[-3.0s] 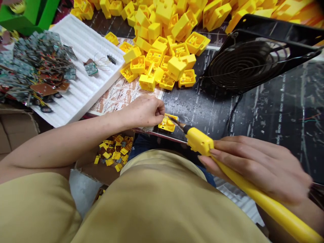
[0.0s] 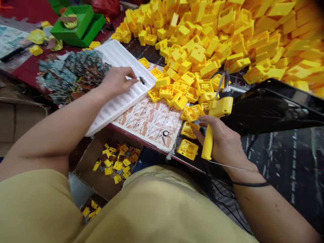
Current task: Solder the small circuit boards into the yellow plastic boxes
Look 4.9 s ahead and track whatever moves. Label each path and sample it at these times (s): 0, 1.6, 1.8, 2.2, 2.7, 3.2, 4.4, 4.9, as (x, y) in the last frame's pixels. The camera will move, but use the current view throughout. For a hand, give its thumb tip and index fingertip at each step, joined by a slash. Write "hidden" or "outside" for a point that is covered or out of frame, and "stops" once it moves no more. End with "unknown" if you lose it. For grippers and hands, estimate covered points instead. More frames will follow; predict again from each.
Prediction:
yellow soldering gun: (220, 108) hidden (249, 177) (233, 173) (243, 171) (231, 170) (287, 168) (262, 170)
yellow plastic box: (189, 130) (201, 142) stops
left hand: (138, 81)/(135, 83) (186, 138)/(185, 137) (185, 138)/(183, 138) (186, 139)/(183, 139) (184, 139)/(183, 139) (185, 139)/(183, 140) (183, 138)/(186, 135) (188, 133)/(188, 132)

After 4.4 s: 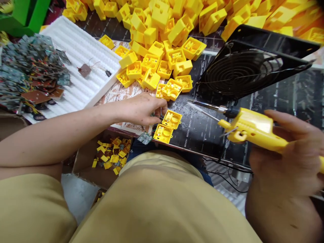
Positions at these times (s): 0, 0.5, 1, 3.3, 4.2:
yellow soldering gun: (252, 128) (227, 135) (208, 137) (227, 93) (193, 102)
yellow plastic box: (163, 92) (163, 92) (163, 92) (163, 92) (160, 116)
yellow plastic box: (173, 89) (173, 89) (173, 89) (173, 89) (179, 124)
left hand: (158, 120)/(161, 117) (162, 113)/(164, 113) (162, 112)/(165, 112) (151, 111)/(156, 102) (162, 124)/(165, 109)
right hand: (306, 138)/(280, 113) (228, 145)/(254, 127) (212, 149)/(217, 148) (189, 118)/(190, 108) (176, 129)/(175, 117)

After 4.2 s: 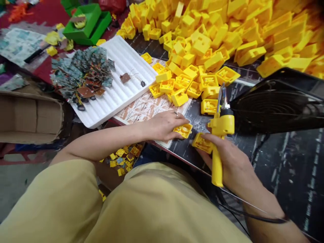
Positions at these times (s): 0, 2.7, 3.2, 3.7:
yellow soldering gun: (222, 126) (232, 168) (272, 163) (257, 161)
yellow plastic box: (183, 130) (188, 135) stops
left hand: (183, 138)/(188, 124) (177, 130)/(177, 132) (179, 125)/(179, 126) (181, 126)/(181, 128)
right hand: (198, 147)/(200, 135) (231, 191)/(241, 188) (321, 187)/(306, 156) (290, 184)/(271, 152)

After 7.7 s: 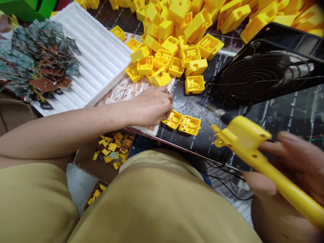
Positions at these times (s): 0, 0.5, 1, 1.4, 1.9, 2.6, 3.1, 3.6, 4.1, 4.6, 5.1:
yellow soldering gun: (220, 127) (218, 113) (220, 115) (218, 114) (231, 113) (247, 113) (248, 123) (239, 133) (231, 141) (225, 146) (240, 148)
small wired circuit board: hidden hidden hidden hidden (88, 6) (206, 134) (203, 133) hidden hidden hidden hidden
left hand: (163, 114)/(160, 118) (145, 99)/(149, 102) (36, 14)/(35, 14) (80, 51)/(73, 43) (103, 40)/(102, 49) (178, 132)/(185, 116) (210, 117)/(209, 120) (177, 115)/(175, 115) (179, 114)/(175, 115) (179, 114)/(176, 116) (185, 114)/(176, 117)

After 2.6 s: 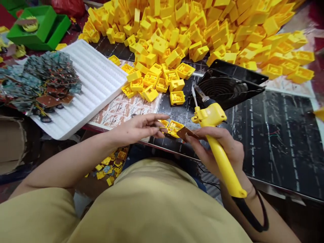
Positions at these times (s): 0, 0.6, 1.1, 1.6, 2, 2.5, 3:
yellow soldering gun: (210, 116) (211, 122) (208, 131) (206, 138) (204, 144) (214, 144) (213, 150)
left hand: (165, 134)/(171, 122) (184, 119)/(186, 122) (165, 122)/(165, 123) (167, 122)/(165, 123) (167, 122)/(166, 124) (172, 121)/(165, 124) (168, 126)/(165, 129)
right hand: (188, 137)/(194, 133) (180, 138)/(189, 135) unknown

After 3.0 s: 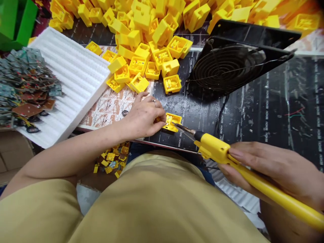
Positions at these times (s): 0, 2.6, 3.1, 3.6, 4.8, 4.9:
yellow soldering gun: (214, 148) hidden hidden (261, 116) (192, 105) (192, 106)
yellow plastic box: hidden (157, 122) (92, 167) hidden hidden hidden
yellow plastic box: (173, 122) (172, 123) (114, 170) hidden hidden hidden
yellow plastic box: (172, 84) (172, 84) (172, 84) (172, 84) (176, 122) (177, 124)
yellow plastic box: (139, 84) (139, 84) (139, 84) (139, 84) (156, 128) (158, 122)
left hand: (162, 121)/(160, 124) (167, 131)/(170, 112) (133, 136)/(137, 126) (157, 110)/(168, 96) (154, 127)/(161, 119) (155, 120)/(162, 114)

